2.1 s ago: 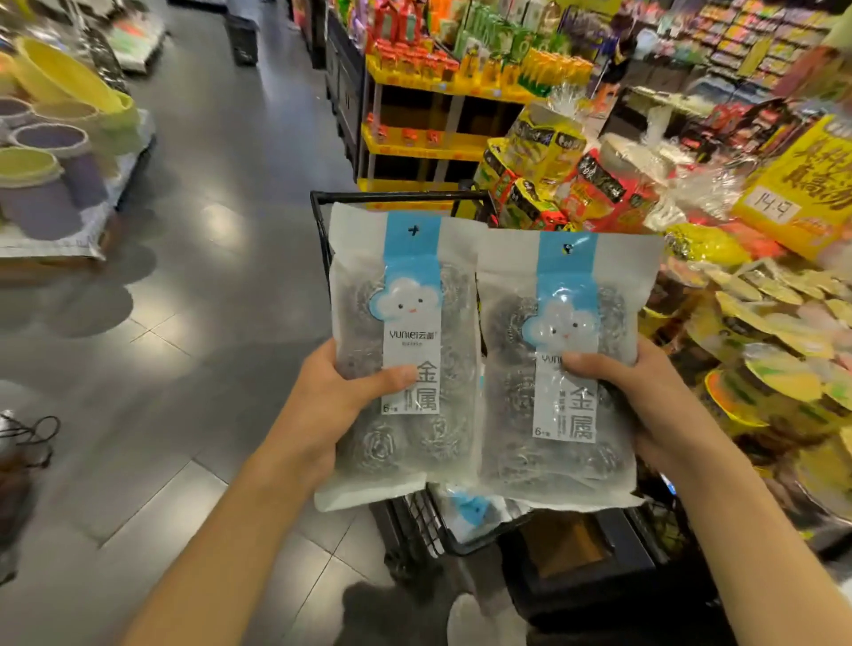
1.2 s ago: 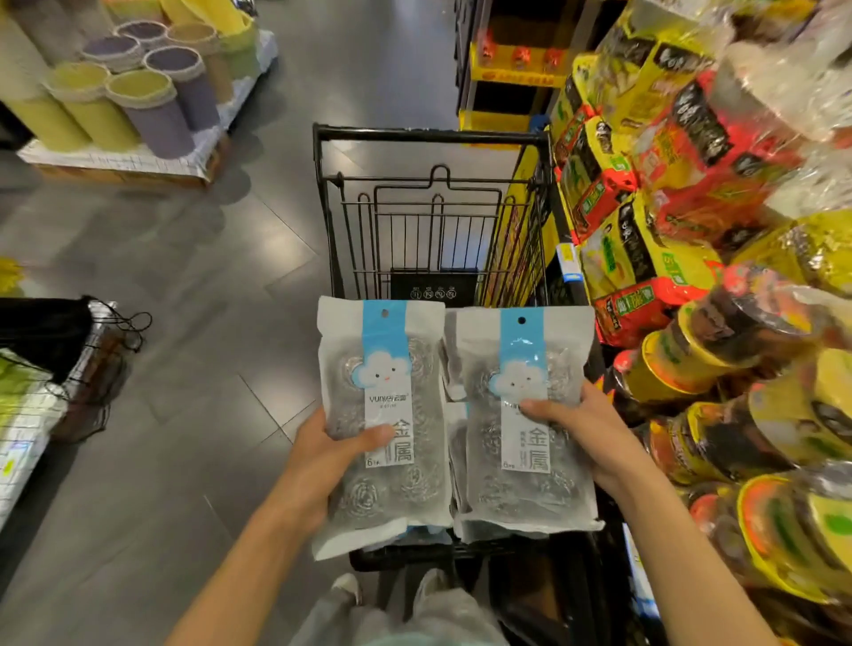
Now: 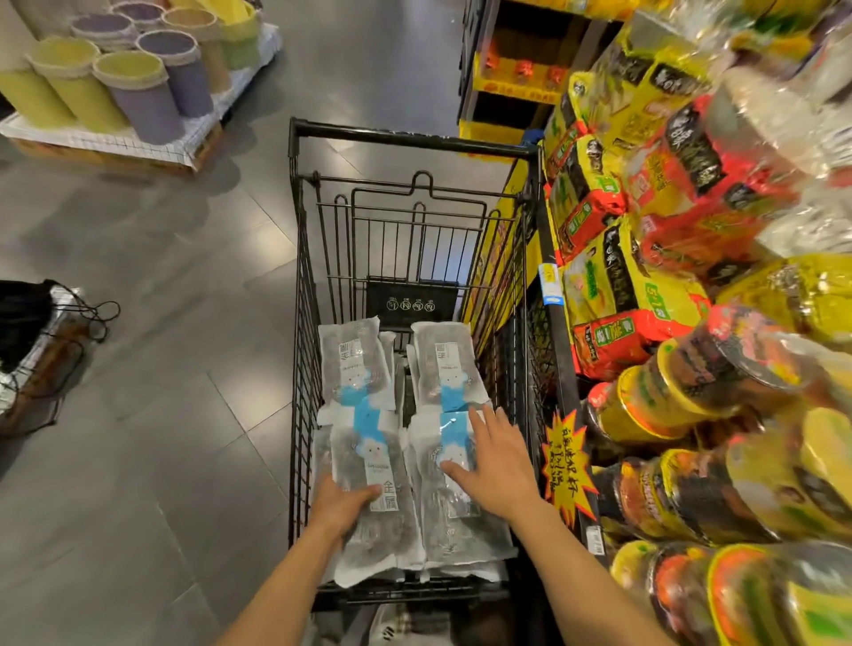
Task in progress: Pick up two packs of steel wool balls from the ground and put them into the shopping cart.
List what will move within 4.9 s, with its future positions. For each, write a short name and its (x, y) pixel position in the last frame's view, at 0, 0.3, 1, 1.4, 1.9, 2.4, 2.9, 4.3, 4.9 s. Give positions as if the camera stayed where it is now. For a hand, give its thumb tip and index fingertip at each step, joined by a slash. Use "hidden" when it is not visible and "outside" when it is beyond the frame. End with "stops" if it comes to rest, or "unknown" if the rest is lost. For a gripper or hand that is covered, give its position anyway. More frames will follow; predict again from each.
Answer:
left hand: (382, 500)/(366, 480) (376, 488)/(354, 445) (439, 396)/(452, 325) outside unknown
right hand: (442, 454)/(476, 400) (445, 462)/(479, 409) (510, 468)/(590, 404) outside unknown

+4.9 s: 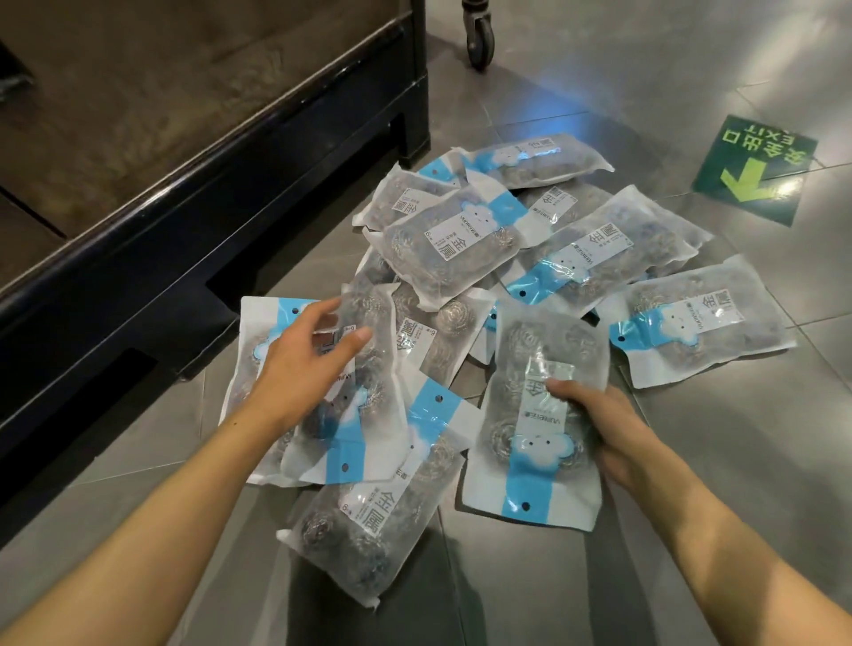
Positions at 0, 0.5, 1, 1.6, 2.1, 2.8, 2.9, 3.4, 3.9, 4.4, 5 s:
steel wool pack with blue label: (351, 386) (352, 387) (376, 398) hidden hidden hidden hidden hidden hidden hidden hidden
steel wool pack with blue label: (539, 413) (558, 365) (546, 374) hidden hidden hidden hidden hidden hidden hidden hidden
left hand: (367, 328)/(343, 297) (356, 360)/(318, 356) (380, 376)/(367, 350) unknown
right hand: (545, 389)/(546, 384) (576, 340)/(559, 329) (563, 343)/(546, 328) unknown

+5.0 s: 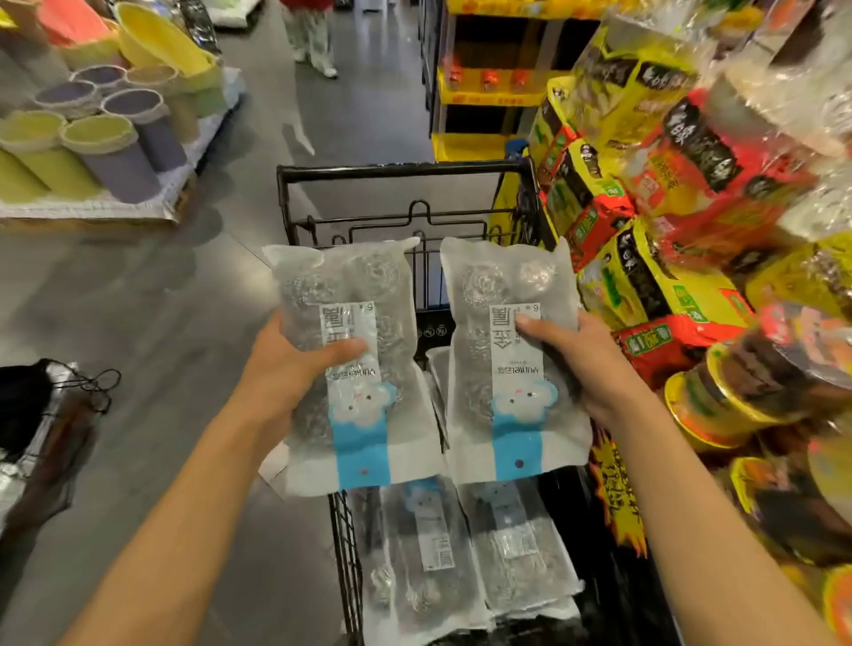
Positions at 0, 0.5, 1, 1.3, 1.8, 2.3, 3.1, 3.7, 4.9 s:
steel wool pack with blue label: (354, 366) (371, 397) (398, 401) (384, 408) (375, 420) (375, 420) hidden hidden hidden
steel wool pack with blue label: (514, 360) (480, 386) (480, 387) (477, 391) (477, 391) (477, 391) hidden hidden hidden
left hand: (374, 349)/(340, 315) (377, 386)/(357, 361) (400, 390)/(383, 370) (394, 392)/(364, 381) (415, 356)/(412, 305) (505, 416)/(548, 330) unknown
right hand: (516, 322)/(515, 310) (461, 354)/(474, 351) (474, 355)/(486, 333) (470, 361)/(487, 327) (492, 350)/(519, 306) (581, 485)/(680, 420) unknown

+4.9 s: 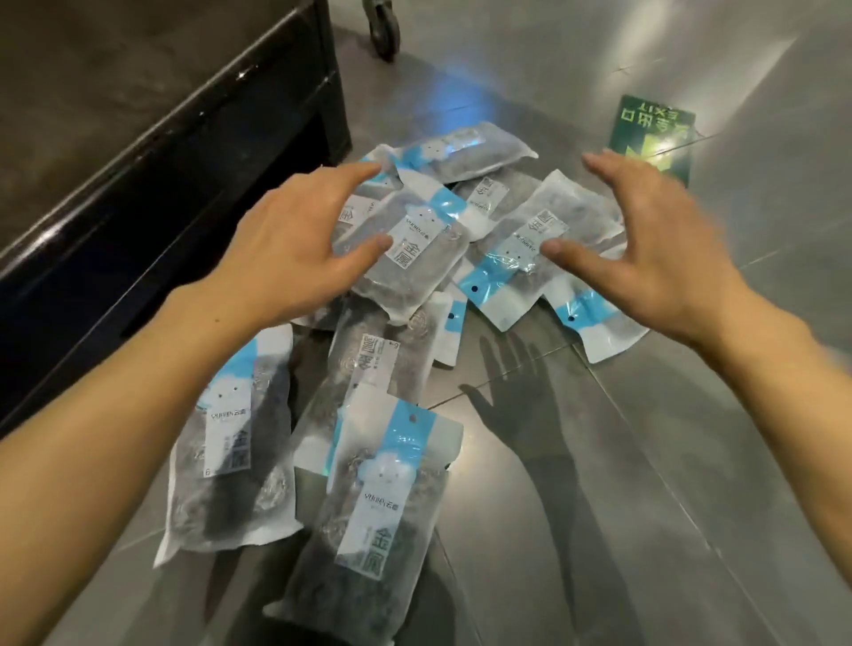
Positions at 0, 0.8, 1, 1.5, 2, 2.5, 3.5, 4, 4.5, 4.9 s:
steel wool pack with blue label: (233, 440) (233, 440) (230, 436) (255, 442) (278, 390) (198, 23) hidden hidden hidden hidden
steel wool pack with blue label: (373, 513) (350, 519) (349, 519) (423, 434) (463, 365) (631, 85) hidden hidden hidden hidden
left hand: (387, 238)/(372, 170) (230, 385)/(197, 355) (231, 410)/(184, 385) (274, 439)/(255, 424) (286, 397)/(281, 360) (215, 22)/outside unknown
right hand: (545, 241)/(585, 163) (342, 537)/(379, 519) (348, 537)/(384, 504) (434, 442)/(436, 417) (487, 383)/(473, 354) (688, 103)/(618, 93) unknown

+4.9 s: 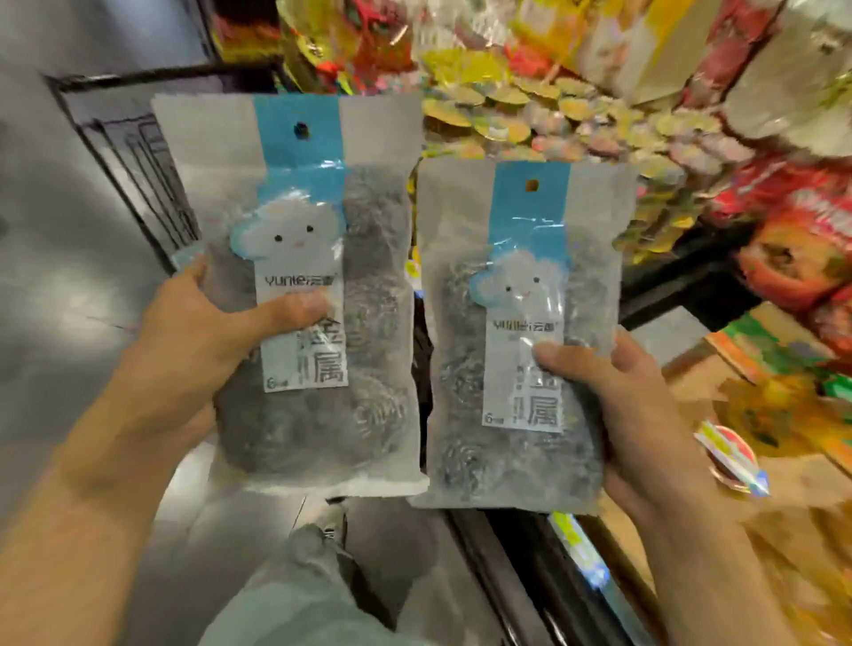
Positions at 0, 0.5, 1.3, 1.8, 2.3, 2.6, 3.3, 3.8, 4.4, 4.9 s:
steel wool pack with blue label: (306, 296) (140, 146) (247, 235) (240, 249) (262, 286) (260, 299) (227, 283) hidden hidden hidden
steel wool pack with blue label: (522, 336) (314, 175) (328, 239) (326, 278) (328, 274) (328, 274) (328, 274) (328, 274) hidden hidden
left hand: (323, 305)/(293, 253) (185, 190)/(159, 183) (261, 247)/(235, 247) (253, 258)/(227, 261) (278, 291)/(253, 292) (253, 306)/(218, 287) (258, 209)/(261, 173) (415, 270)/(461, 229) unknown
right hand: (540, 364)/(534, 324) (329, 185)/(333, 169) (331, 240)/(335, 233) (332, 270)/(344, 252) (312, 246)/(319, 219) (311, 236)/(321, 204) (321, 187)/(358, 154) (437, 289)/(521, 263) unknown

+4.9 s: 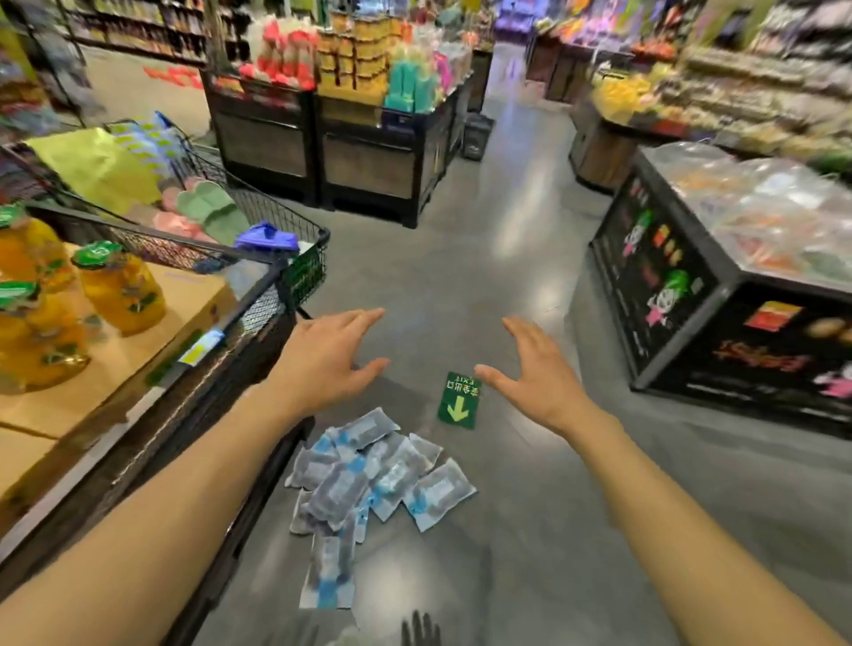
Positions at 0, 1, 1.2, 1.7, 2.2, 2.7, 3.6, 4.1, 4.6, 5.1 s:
steel wool pack with blue label: (339, 489) (339, 489) (339, 489) (339, 489) (343, 492) (344, 493) (375, 414) (393, 210) (332, 109) (84, 77)
steel wool pack with blue label: (397, 476) (397, 476) (397, 476) (397, 476) (393, 477) (398, 485) (436, 433) (517, 245) (490, 157) (326, 126)
left hand: (389, 361)/(378, 308) (383, 464)/(374, 438) (376, 472)/(370, 448) (357, 475)/(348, 456) (348, 482)/(336, 466) (353, 493)/(342, 484) (377, 424)/(367, 411) (399, 216)/(373, 195) (337, 108)/(302, 85) (83, 68)/(13, 37)
right hand: (475, 365)/(505, 317) (402, 465)/(416, 437) (400, 474)/(415, 447) (403, 477)/(415, 471) (389, 470)/(400, 471) (396, 481)/(404, 474) (432, 429)/(444, 411) (518, 231)/(533, 200) (494, 128)/(513, 96) (318, 96)/(330, 52)

